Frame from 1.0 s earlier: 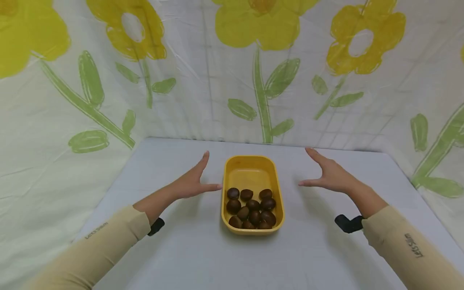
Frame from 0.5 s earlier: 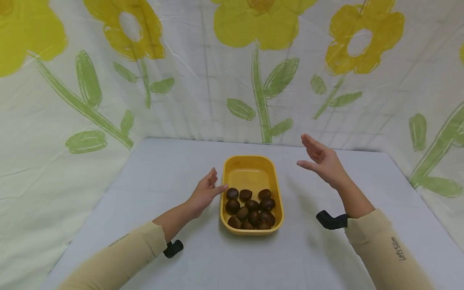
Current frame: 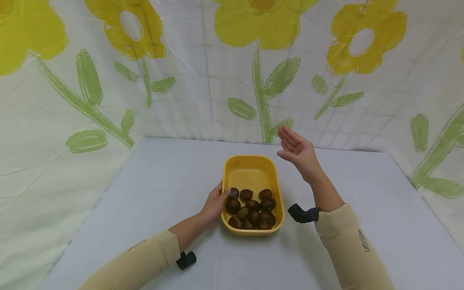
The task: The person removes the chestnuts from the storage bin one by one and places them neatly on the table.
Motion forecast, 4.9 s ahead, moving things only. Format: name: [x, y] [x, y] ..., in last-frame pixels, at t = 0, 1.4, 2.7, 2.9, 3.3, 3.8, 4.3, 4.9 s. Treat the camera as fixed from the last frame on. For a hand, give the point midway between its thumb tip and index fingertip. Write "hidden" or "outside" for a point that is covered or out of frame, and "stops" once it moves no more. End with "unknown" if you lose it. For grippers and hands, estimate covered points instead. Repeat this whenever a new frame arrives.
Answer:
brown chestnut: [233, 193] [233, 193] [233, 193] [233, 192] [235, 180] [266, 160] [295, 163] [301, 177]
right hand: [277, 138] [224, 180] [225, 194] [225, 194] [230, 176] [262, 156] [291, 160] [297, 174]

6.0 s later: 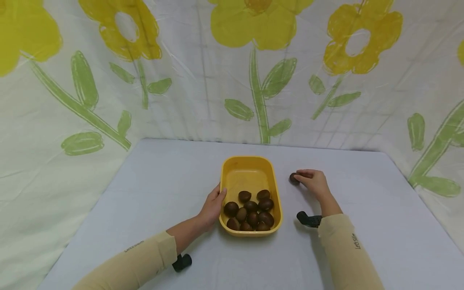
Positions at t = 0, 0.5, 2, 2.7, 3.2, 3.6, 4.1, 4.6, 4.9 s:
brown chestnut: [244, 197] [244, 197] [244, 197] [244, 197] [244, 197] [244, 197] [243, 195] [243, 180] [252, 174]
right hand: [294, 174] [298, 164] [245, 155] [234, 171] [231, 184] [234, 194] [236, 198] [236, 181] [245, 175]

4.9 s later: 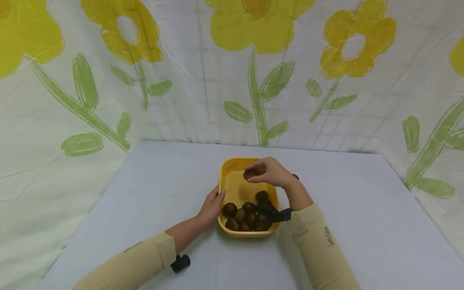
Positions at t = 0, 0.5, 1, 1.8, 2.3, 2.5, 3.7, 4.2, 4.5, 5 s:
brown chestnut: [250, 175] [293, 164] [312, 170] [318, 181] stops
right hand: [243, 176] [286, 164] [306, 170] [312, 179] [310, 180] [311, 178] [271, 164] [237, 170] [226, 178] [221, 193]

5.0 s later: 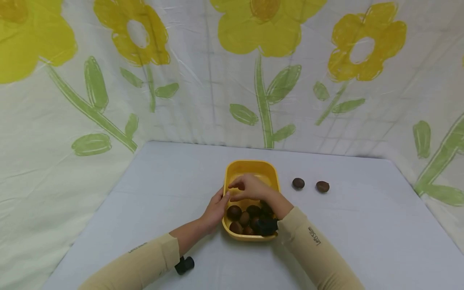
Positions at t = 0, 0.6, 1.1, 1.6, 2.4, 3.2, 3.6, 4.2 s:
brown chestnut: [234, 213] [234, 213] [233, 212] [233, 212] [240, 198] [310, 170] [329, 173] [346, 186]
right hand: [226, 195] [228, 213] [228, 215] [229, 216] [236, 198] [307, 169] [326, 173] [343, 184]

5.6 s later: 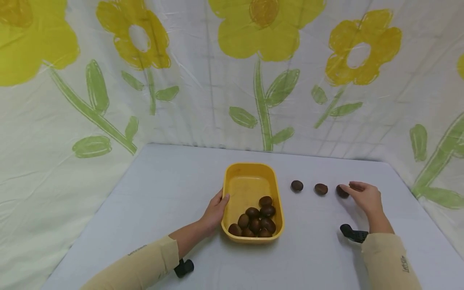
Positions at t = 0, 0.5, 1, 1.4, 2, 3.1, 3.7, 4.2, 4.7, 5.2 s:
brown chestnut: [244, 221] [244, 221] [244, 221] [244, 221] [244, 221] [244, 221] [244, 221] [242, 221] [240, 216] [246, 199]
right hand: [344, 185] [333, 169] [311, 159] [286, 159] [245, 170] [234, 206] [237, 220] [238, 222] [236, 216] [242, 199]

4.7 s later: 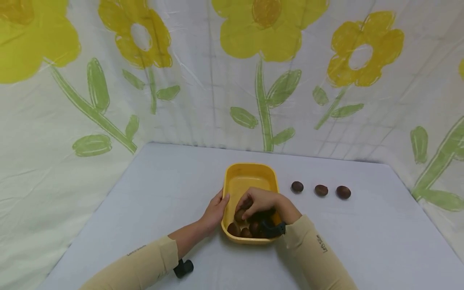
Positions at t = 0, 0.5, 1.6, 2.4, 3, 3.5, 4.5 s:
brown chestnut: [241, 217] [247, 199] [296, 200] [299, 209] stops
right hand: [236, 217] [242, 200] [292, 200] [295, 209] [297, 209] [301, 199] [260, 182]

